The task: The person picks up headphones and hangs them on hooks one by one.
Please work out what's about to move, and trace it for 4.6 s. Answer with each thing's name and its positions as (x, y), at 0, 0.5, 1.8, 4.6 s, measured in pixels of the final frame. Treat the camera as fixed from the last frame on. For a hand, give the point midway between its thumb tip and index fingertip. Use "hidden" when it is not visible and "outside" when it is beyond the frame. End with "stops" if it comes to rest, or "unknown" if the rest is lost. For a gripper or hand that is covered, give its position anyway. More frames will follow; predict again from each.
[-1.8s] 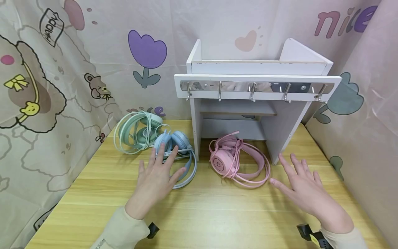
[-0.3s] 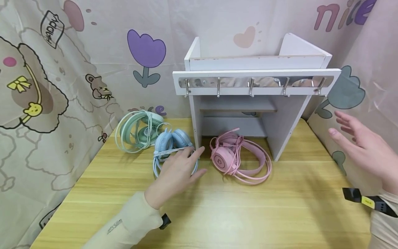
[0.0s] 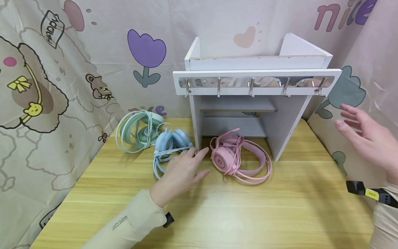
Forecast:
left hand: (206, 161) (207, 160) (216, 168) (246, 153)
right hand: (339, 112) (340, 102) (340, 60) (317, 53)

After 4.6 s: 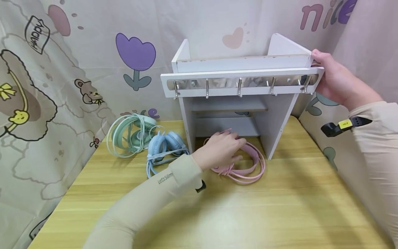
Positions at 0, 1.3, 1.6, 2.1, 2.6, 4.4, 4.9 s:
pink headphones: (240, 163) (240, 163) (240, 163) (242, 162) (241, 162) (233, 169) (230, 169)
left hand: (238, 153) (248, 147) (248, 149) (245, 148) (245, 145) (245, 160) (240, 153)

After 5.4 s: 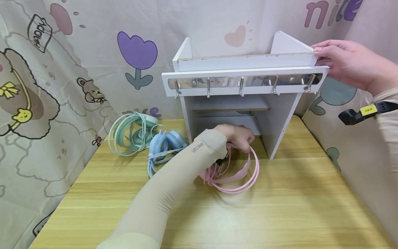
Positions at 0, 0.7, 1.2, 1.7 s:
left hand: (240, 145) (238, 139) (236, 139) (232, 138)
right hand: (312, 52) (314, 49) (306, 48) (302, 49)

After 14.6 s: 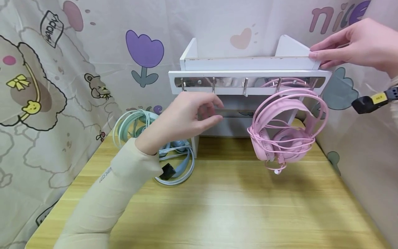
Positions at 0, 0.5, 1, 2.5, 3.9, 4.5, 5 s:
blue headphones: (176, 159) (176, 159) (176, 159) (176, 159) (158, 156) stops
left hand: (218, 115) (185, 127) (173, 152) (161, 177) (134, 173) (131, 184) (128, 182)

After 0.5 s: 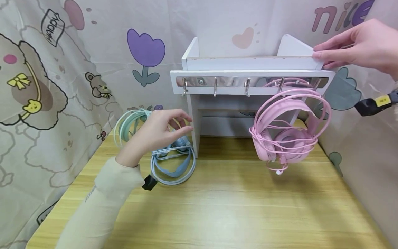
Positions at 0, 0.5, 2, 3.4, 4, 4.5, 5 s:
blue headphones: (173, 158) (173, 158) (173, 158) (160, 157) stops
left hand: (186, 127) (174, 152) (162, 177) (135, 173) (132, 184) (129, 182) (126, 172)

